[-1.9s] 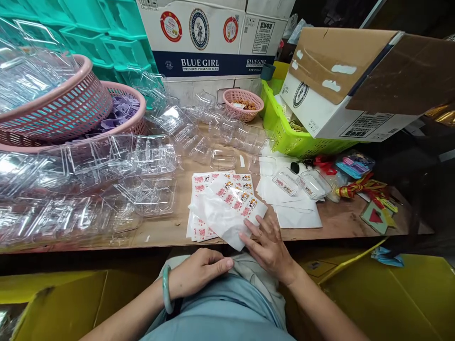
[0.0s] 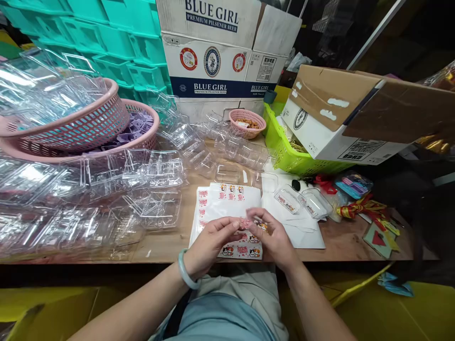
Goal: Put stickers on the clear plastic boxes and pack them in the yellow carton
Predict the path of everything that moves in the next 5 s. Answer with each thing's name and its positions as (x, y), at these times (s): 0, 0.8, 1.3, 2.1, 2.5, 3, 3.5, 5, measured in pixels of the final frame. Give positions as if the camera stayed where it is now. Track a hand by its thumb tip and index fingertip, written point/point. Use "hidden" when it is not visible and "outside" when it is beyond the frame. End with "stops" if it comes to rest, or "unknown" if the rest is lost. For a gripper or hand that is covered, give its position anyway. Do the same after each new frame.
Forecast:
clear plastic box: hidden (233, 192) (226, 215) (219, 219) (218, 219) (218, 218) (225, 218) (297, 192)
pink cartoon sticker: (254, 224) (259, 183) (235, 203) (219, 219) (219, 220) (219, 219) (227, 222) hidden
left hand: (240, 221)/(248, 225) (239, 222)/(243, 198) (215, 212)/(214, 202) (212, 219)/(217, 204) (211, 220)/(216, 204) (211, 219)/(216, 205) (219, 220)/(217, 208) (232, 224)/(236, 220)
right hand: (249, 226)/(250, 216) (239, 202)/(264, 174) (240, 207)/(241, 202) (222, 216)/(228, 225) (219, 217)/(225, 226) (219, 217)/(225, 226) (234, 217)/(253, 194) (255, 204)/(256, 203)

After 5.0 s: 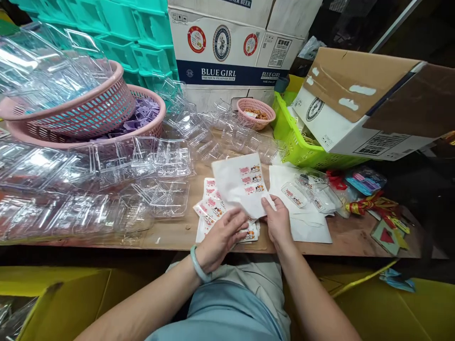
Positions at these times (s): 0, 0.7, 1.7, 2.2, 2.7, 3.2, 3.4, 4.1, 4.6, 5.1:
white sticker backing sheet: (241, 185) (236, 196) (239, 209) (232, 214) (232, 215) (230, 199) stops
clear plastic box: (236, 164) (236, 164) (236, 164) (236, 164) (236, 164) (236, 164) (236, 164) (236, 164) (232, 181) (231, 202)
pink cartoon sticker: (254, 189) (253, 196) (253, 209) (246, 211) (246, 213) (291, 189) (287, 187) (272, 176) (260, 168) (235, 205)
pink cartoon sticker: (252, 180) (249, 184) (250, 199) hidden hidden hidden hidden hidden hidden hidden
pink cartoon sticker: (250, 170) (246, 174) (247, 190) hidden hidden hidden hidden hidden hidden hidden
left hand: (243, 216)/(245, 212) (238, 204)/(239, 195) (237, 218)/(240, 209) (235, 220)/(237, 210) (236, 220)/(237, 208) (217, 225)/(199, 196) (236, 222)/(242, 215) (240, 219)/(239, 203) (232, 191)/(221, 169) (218, 204)/(223, 193)
right hand: (265, 197)/(265, 196) (265, 209)/(269, 197) (265, 206)/(260, 204) (248, 214)/(244, 210) (246, 219)/(242, 212) (291, 199)/(292, 192) (246, 217)/(240, 207) (239, 171)/(238, 144) (242, 194)/(261, 164) (239, 198)/(238, 201)

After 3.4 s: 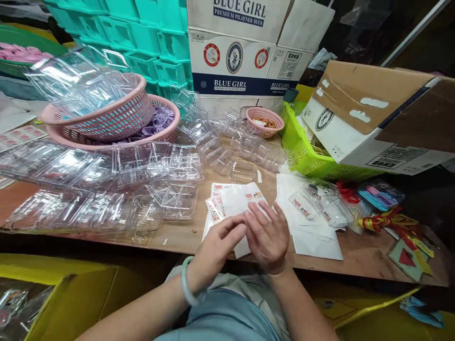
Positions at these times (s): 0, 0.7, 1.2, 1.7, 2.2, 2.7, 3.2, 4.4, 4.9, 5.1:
white sticker backing sheet: (238, 204) (238, 204) (238, 204) (238, 204) (238, 204) (238, 204) (238, 204) (240, 212) (236, 219) (239, 218)
clear plastic box: (243, 171) (243, 171) (238, 188) (236, 209) (233, 212) (233, 212) (238, 211) (323, 195) stops
pink cartoon sticker: (293, 197) (278, 185) (267, 177) (240, 212) (233, 215) (231, 216) (243, 213) hidden hidden hidden
left hand: (241, 230)/(247, 222) (245, 227)/(244, 210) (238, 198)/(228, 175) (223, 210)/(229, 200) (223, 208)/(228, 200) (222, 207)/(229, 200) (234, 214)/(233, 200) (230, 202)/(237, 200) (236, 222)/(241, 217) (237, 220)/(239, 218)
right hand: (251, 225)/(245, 215) (245, 179)/(245, 152) (248, 201)/(267, 173) (244, 205)/(244, 208) (235, 209)/(235, 213) (234, 209)/(233, 213) (244, 209)/(272, 185) (266, 244)/(259, 228) (249, 219)/(248, 211) (255, 216)/(252, 207)

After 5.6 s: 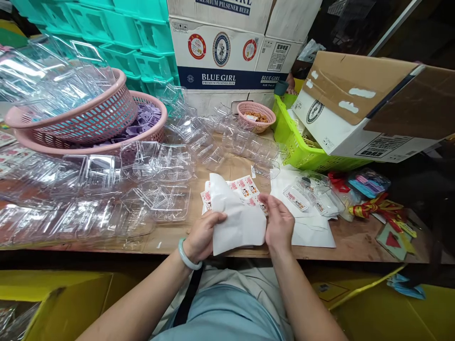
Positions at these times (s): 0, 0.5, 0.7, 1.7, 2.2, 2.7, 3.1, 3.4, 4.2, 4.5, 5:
white sticker backing sheet: (236, 214) (229, 214) (231, 213) (236, 210) (232, 204) stops
clear plastic box: hidden hidden hidden hidden hidden hidden (264, 152) (267, 177) (253, 207) (252, 208) (251, 212)
pink cartoon sticker: (260, 203) (242, 201) (245, 200) (253, 198) (261, 189) (268, 181) (296, 156) (280, 178) (259, 202) stops
left hand: (228, 215)/(229, 213) (227, 219)/(226, 216) (230, 220)/(231, 216) (234, 219)/(237, 212) (226, 216)/(217, 192) (251, 199)/(250, 187) (269, 157)/(266, 147) (278, 174)/(275, 178) (256, 199)/(254, 202) (254, 200)/(253, 200) (255, 204)/(255, 205)
right hand: (272, 199)/(265, 195) (242, 207)/(241, 202) (246, 205)/(243, 204) (249, 199)/(248, 199) (276, 195)/(277, 189) (271, 183)/(269, 180) (291, 165)/(296, 156) (282, 184)/(277, 179) (265, 209)/(266, 204) (267, 210)/(267, 205) (269, 210)/(267, 210)

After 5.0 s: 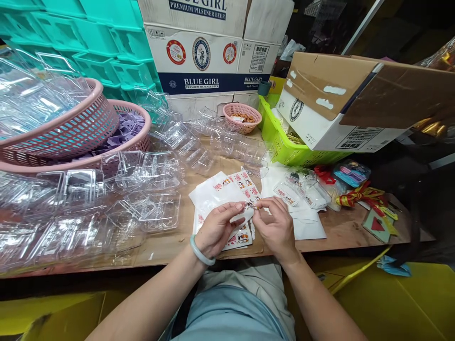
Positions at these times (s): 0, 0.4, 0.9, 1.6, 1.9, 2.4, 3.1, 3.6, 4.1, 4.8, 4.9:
clear plastic box: (240, 213) (246, 212) (247, 206) (264, 170) (277, 196) (327, 179) (313, 194) stops
clear plastic box: hidden hidden hidden hidden hidden hidden (257, 166) (251, 151) (217, 213) (205, 217) (201, 216)
pink cartoon sticker: (250, 205) (255, 211) (263, 200) hidden hidden hidden hidden (300, 142) (253, 169) (222, 212) (221, 207)
left hand: (243, 205)/(244, 205) (245, 210)/(247, 211) (245, 205)/(246, 199) (266, 159)/(263, 156) (284, 188)/(283, 180) (269, 162)/(275, 142) (244, 177)/(256, 157) (239, 161)/(257, 138) (228, 215)/(220, 186) (209, 218)/(208, 200) (208, 219)/(208, 200)
right hand: (258, 209)/(256, 209) (269, 202)/(271, 193) (285, 199)/(283, 203) (296, 198)/(319, 185) (288, 202)/(317, 186) (320, 182)/(361, 172) (250, 183)/(265, 155) (274, 168)/(294, 151) (240, 207)/(254, 176) (230, 205)/(234, 208) (228, 204)/(233, 206)

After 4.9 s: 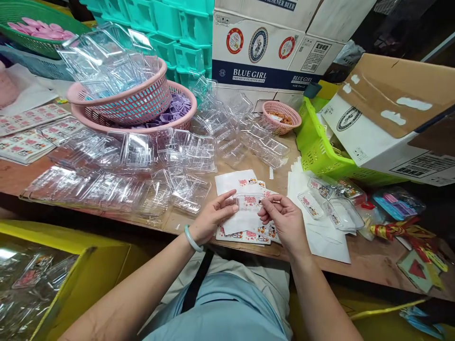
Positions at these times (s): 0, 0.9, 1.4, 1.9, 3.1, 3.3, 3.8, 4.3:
white sticker backing sheet: (241, 201) (241, 201) (241, 201) (241, 201) (265, 197) (270, 199) (282, 213) (288, 193)
clear plastic box: (248, 203) (242, 202) (271, 200) (394, 204) (366, 192) stops
pink cartoon sticker: (253, 201) (248, 204) (269, 209) hidden hidden hidden hidden hidden
pink cartoon sticker: (247, 181) (247, 181) (247, 181) (247, 181) (268, 174) (273, 180) (284, 195) hidden
left hand: (239, 208)/(238, 191) (240, 205)/(237, 192) (256, 207)/(247, 193) (279, 246)/(284, 222) (267, 179)/(261, 176) (270, 187)/(265, 174) (264, 193)/(267, 170) (281, 193)/(282, 196)
right hand: (263, 200)/(265, 203) (256, 201)/(260, 208) (261, 209)/(291, 184) (361, 202)/(399, 207) (260, 192)/(266, 175) (260, 193)/(259, 184) (290, 190)/(282, 187) (267, 206)/(275, 188)

